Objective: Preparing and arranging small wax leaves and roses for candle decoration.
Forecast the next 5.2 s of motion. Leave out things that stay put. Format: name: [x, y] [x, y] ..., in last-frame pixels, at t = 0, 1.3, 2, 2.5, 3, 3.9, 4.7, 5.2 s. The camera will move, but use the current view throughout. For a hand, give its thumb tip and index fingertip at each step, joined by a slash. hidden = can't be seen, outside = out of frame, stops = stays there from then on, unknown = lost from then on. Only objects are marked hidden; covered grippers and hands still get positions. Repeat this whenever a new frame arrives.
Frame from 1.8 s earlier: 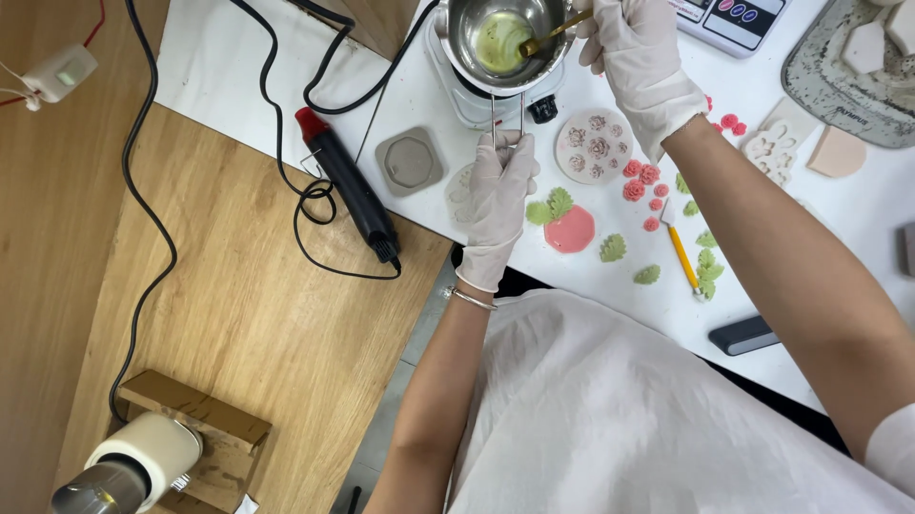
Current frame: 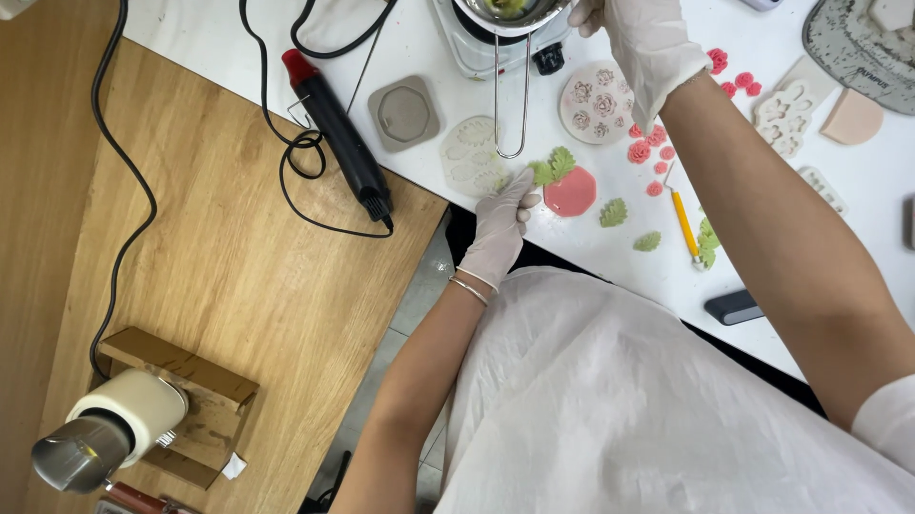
steel melting pot with wire handle: [512, 17] [512, 17] outside outside [517, 8] [494, 54] stops
long gold spoon: [550, 3] outside outside outside [663, 21] [622, 174] [667, 115] outside
green wax leaf: [540, 173] [513, 202] [572, 109] [564, 105] [550, 97] [452, 143] [443, 143] [547, 212]
left hand: [531, 174]/[532, 182] [490, 210]/[494, 207] [567, 115]/[568, 121] [561, 117]/[555, 122] [545, 112]/[542, 111] [439, 160]/[439, 155] [429, 162]/[432, 159] [531, 215]/[527, 201]
right hand: outside [600, 88]/[623, 56] outside outside outside [683, 146]/[658, 159] [757, 81]/[727, 96] outside

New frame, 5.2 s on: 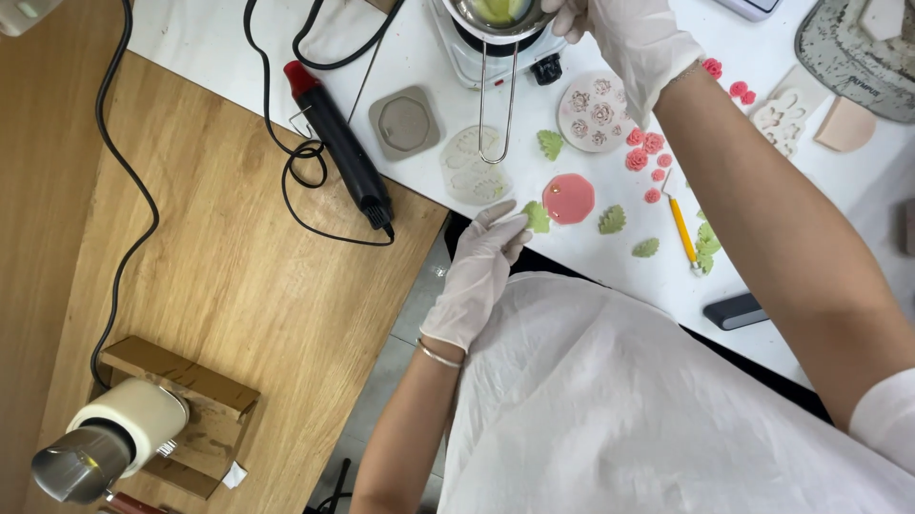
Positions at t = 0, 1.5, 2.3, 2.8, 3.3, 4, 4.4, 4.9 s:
green wax leaf: [535, 217] [524, 185] stops
green wax leaf: [549, 144] [545, 168] [542, 177] stops
left hand: [519, 220]/[516, 206] [519, 198]/[509, 176] [523, 201]/[514, 183] stops
right hand: outside [552, 166]/[537, 168] [554, 161]/[539, 170] [557, 161]/[547, 166] stops

